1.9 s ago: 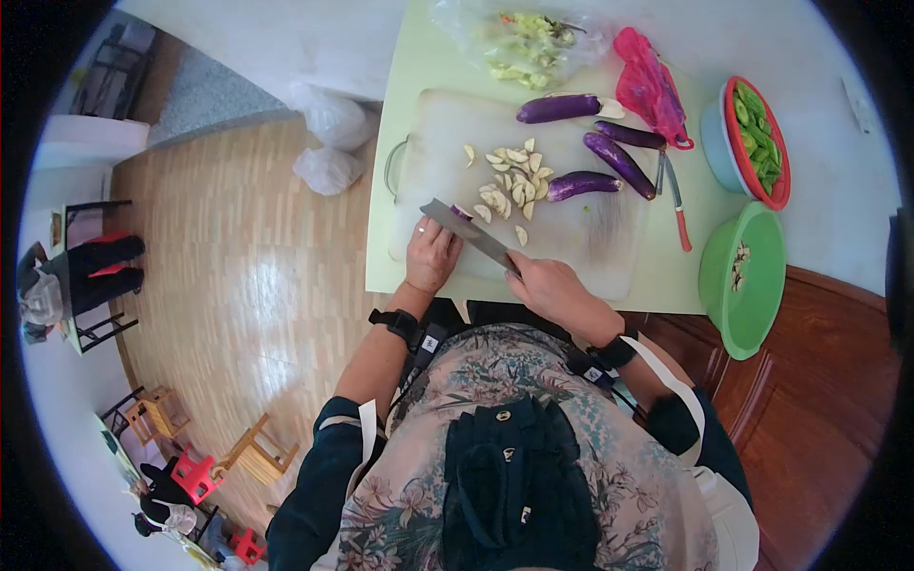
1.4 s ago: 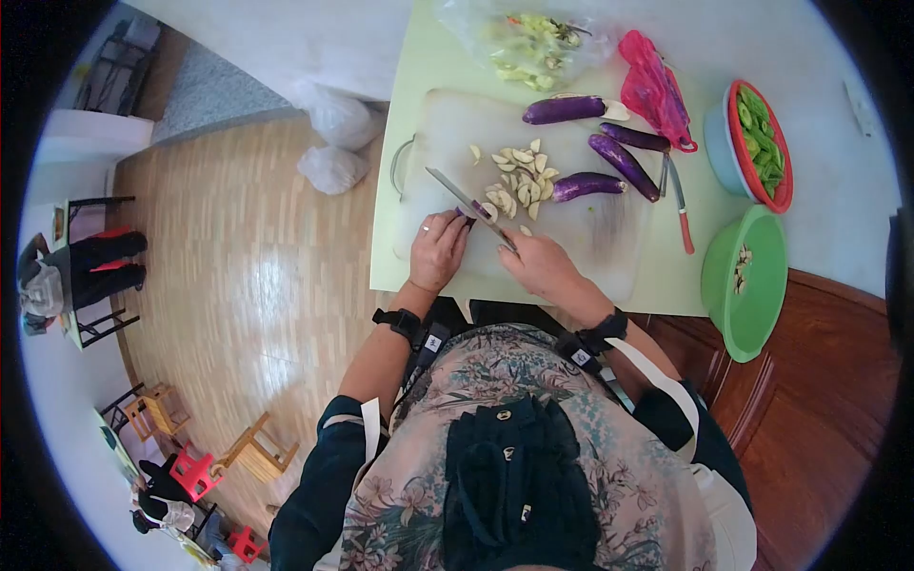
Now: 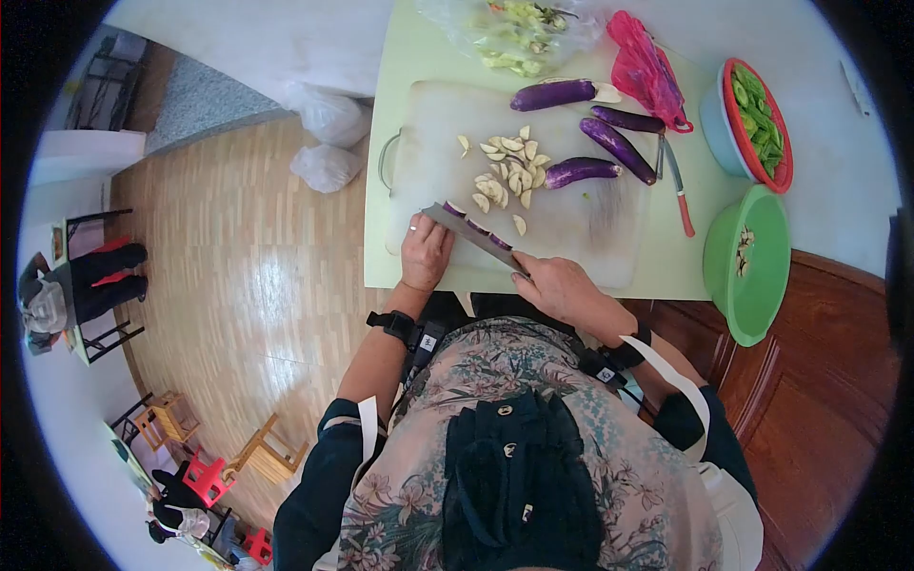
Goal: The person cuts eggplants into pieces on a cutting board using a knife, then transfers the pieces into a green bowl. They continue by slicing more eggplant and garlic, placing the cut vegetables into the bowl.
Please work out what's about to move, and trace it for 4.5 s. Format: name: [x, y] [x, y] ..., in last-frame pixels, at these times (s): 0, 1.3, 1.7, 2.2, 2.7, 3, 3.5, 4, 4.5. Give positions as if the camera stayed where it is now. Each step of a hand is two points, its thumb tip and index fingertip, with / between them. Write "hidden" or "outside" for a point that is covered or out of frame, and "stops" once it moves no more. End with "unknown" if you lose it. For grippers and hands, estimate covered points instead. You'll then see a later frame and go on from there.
cleaver with wooden handle: [476, 236] [477, 241] [453, 225] [465, 216] [467, 239] [431, 212] [473, 244] [433, 217] [478, 211]
right hand: [515, 279]/[523, 267] [516, 282]/[525, 271] [491, 266]/[501, 255] [500, 260]/[505, 249] [508, 281]/[511, 263] [474, 251]/[478, 235] [512, 284]/[516, 271] [477, 255]/[481, 241] [513, 254]/[518, 245]

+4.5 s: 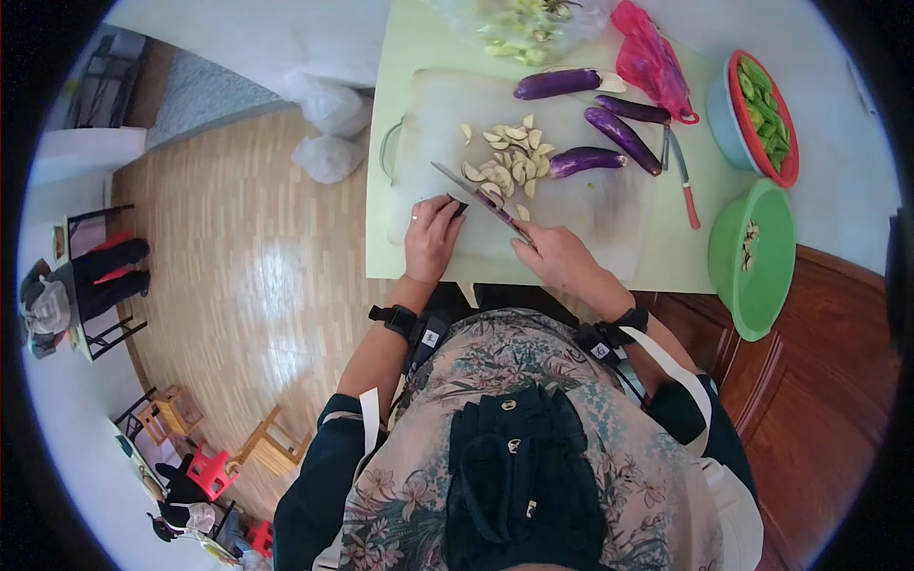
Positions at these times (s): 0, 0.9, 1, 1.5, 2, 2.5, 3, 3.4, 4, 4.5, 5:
cleaver with wooden handle: [481, 201] [484, 224] [471, 214] [477, 196] [474, 223] [457, 193] [480, 229] [447, 205] [474, 228] [444, 212] [461, 202]
right hand: [517, 245]/[522, 235] [526, 264]/[533, 250] [512, 256]/[519, 245] [512, 242]/[519, 233] [517, 265]/[524, 253] [492, 238]/[497, 230] [522, 270]/[531, 260] [491, 247]/[497, 238] [519, 269]/[524, 257] [488, 251]/[495, 239] [498, 248]/[507, 239]

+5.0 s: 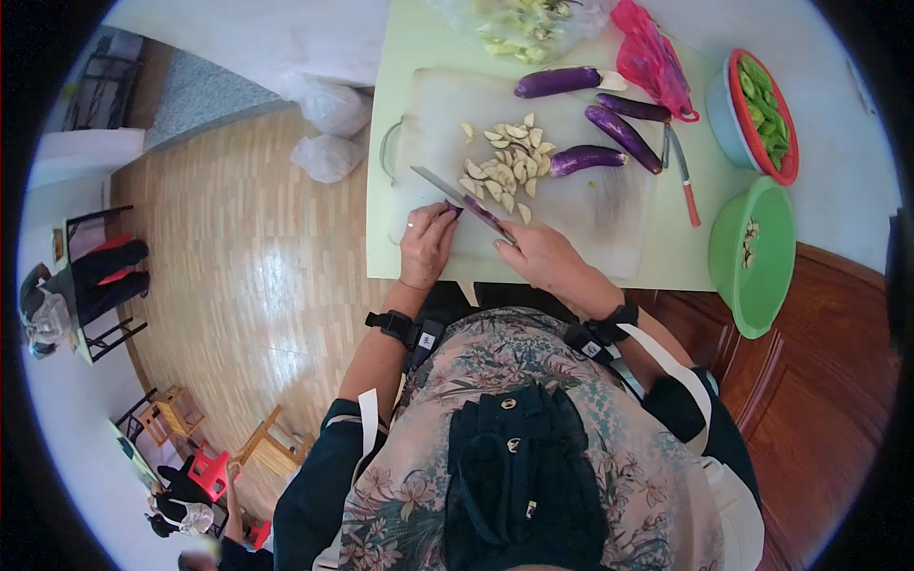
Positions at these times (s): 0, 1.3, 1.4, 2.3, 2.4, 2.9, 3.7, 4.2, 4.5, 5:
cleaver with wooden handle: [463, 201] [452, 194] [461, 207] [432, 203] [426, 198] [479, 197] [484, 220] [458, 186] [476, 216] [437, 189]
right hand: [500, 246]/[508, 238] [487, 240]/[492, 231] [499, 248]/[505, 240] [473, 245]/[485, 239] [468, 236]/[471, 225] [516, 240]/[521, 240] [529, 262]/[532, 247] [493, 230]/[497, 227] [518, 256]/[523, 247] [477, 231]/[488, 227]

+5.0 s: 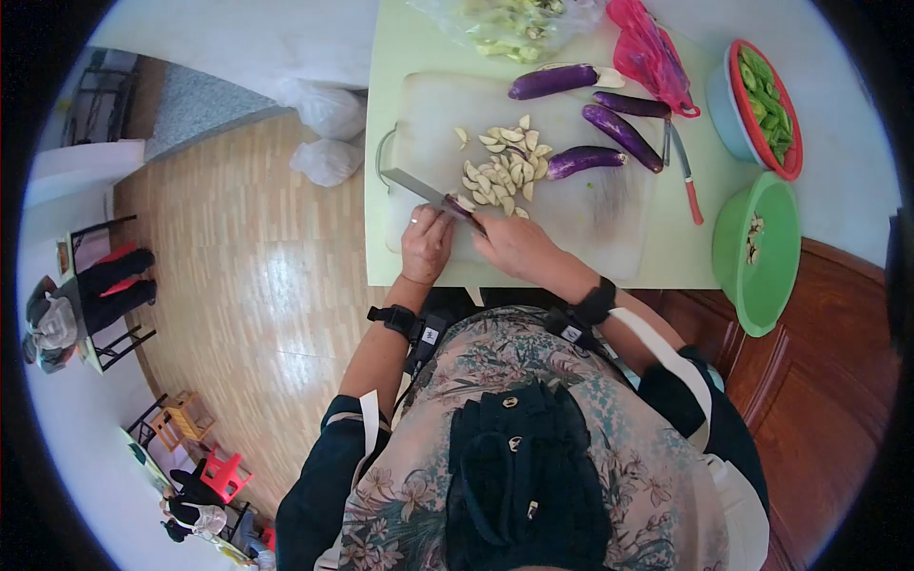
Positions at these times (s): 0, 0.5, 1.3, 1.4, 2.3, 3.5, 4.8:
cleaver with wooden handle: [433, 197] [467, 214] [447, 191] [460, 193] [437, 177] [566, 180] [627, 204]
thick purple eggplant half: [553, 80] [553, 80] [553, 80] [553, 80] [553, 80] [553, 80] [574, 87]
left hand: [446, 224]/[450, 213] [450, 221]/[454, 211] [447, 222]/[451, 211] [447, 224]/[452, 213] [449, 220]/[453, 214] [480, 158]/[515, 173] [558, 104]/[571, 79]
right hand: [473, 238]/[485, 233] [508, 254]/[512, 248] [480, 235]/[484, 236] [492, 235]/[493, 235] [474, 222]/[481, 234] [579, 214]/[570, 231] [624, 242]/[615, 259]

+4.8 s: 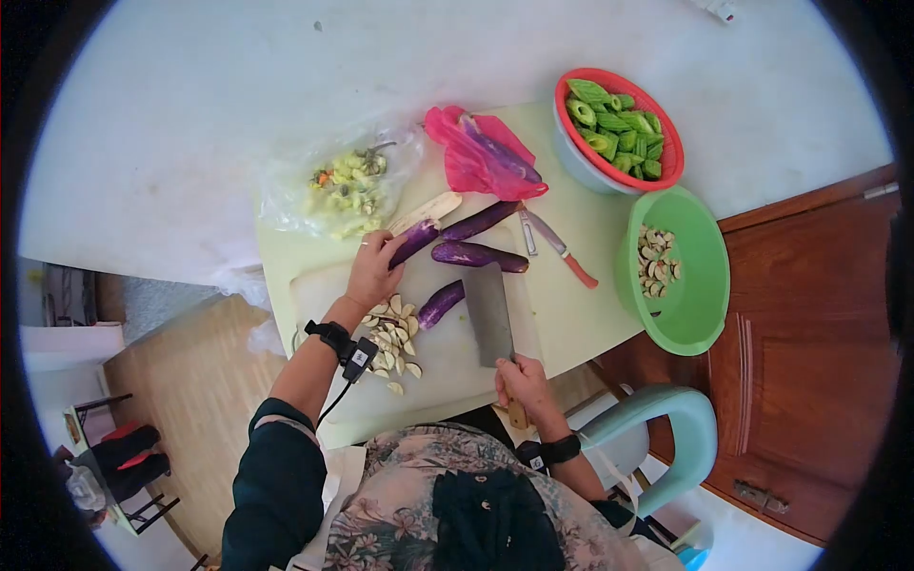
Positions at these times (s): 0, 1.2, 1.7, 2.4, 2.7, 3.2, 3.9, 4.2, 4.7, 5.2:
cleaver with wooden handle: [491, 325] [489, 312] [480, 361] [456, 348] [457, 366] [419, 367] [452, 335] [642, 285] [724, 291] [707, 282]
pile of eggplant slices: [390, 334] [390, 334] [384, 345] [378, 354] [384, 355] [397, 349] [436, 321] [630, 270] [666, 267] [654, 260]
curved purple eggplant half: [441, 301] [441, 301] [447, 297] [438, 270] stops
left hand: [403, 265]/[403, 239] [394, 241]/[397, 219] [419, 336]/[414, 314] [346, 321]/[333, 297] [380, 364]/[362, 324] [418, 383]/[388, 333] [462, 349]/[442, 308] [650, 308]/[655, 258] [686, 245]/[678, 233] [692, 236]/[687, 215]
right hand: [498, 361]/[498, 377] [499, 350]/[503, 368] [490, 394]/[492, 409] [463, 376]/[463, 391] [461, 395]/[458, 406] [416, 396]/[414, 407] [446, 378]/[443, 392] [613, 329]/[602, 339] [713, 315]/[705, 321] [696, 317]/[691, 329]

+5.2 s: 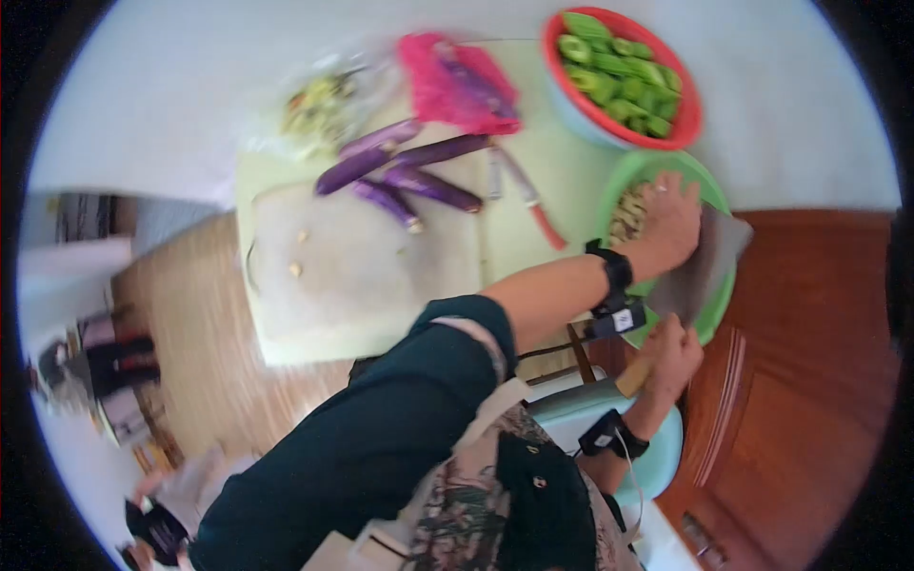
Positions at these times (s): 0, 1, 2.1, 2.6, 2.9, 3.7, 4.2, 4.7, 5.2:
cleaver with wooden handle: [697, 274] [424, 294] [632, 374] [577, 297] [531, 281] [358, 264] [325, 274] [336, 277] [314, 256]
curved purple eggplant half: [387, 201] [387, 201] [387, 201] [383, 208] [374, 287] [325, 267] stops
left hand: [692, 214]/[689, 186] [293, 288]/[298, 271] [606, 248]/[632, 235] [410, 271]/[414, 252] [350, 314]/[353, 300] [322, 288]/[311, 262] [322, 282]/[320, 259] [327, 284]/[326, 263] [328, 281]/[323, 269]
right hand: [673, 314]/[664, 326] [421, 343]/[424, 354] [591, 408]/[581, 413] [558, 344]/[549, 353] [523, 333]/[518, 339] [385, 308]/[391, 297] [368, 312]/[370, 298] [377, 314]/[375, 287] [353, 287]/[355, 271]

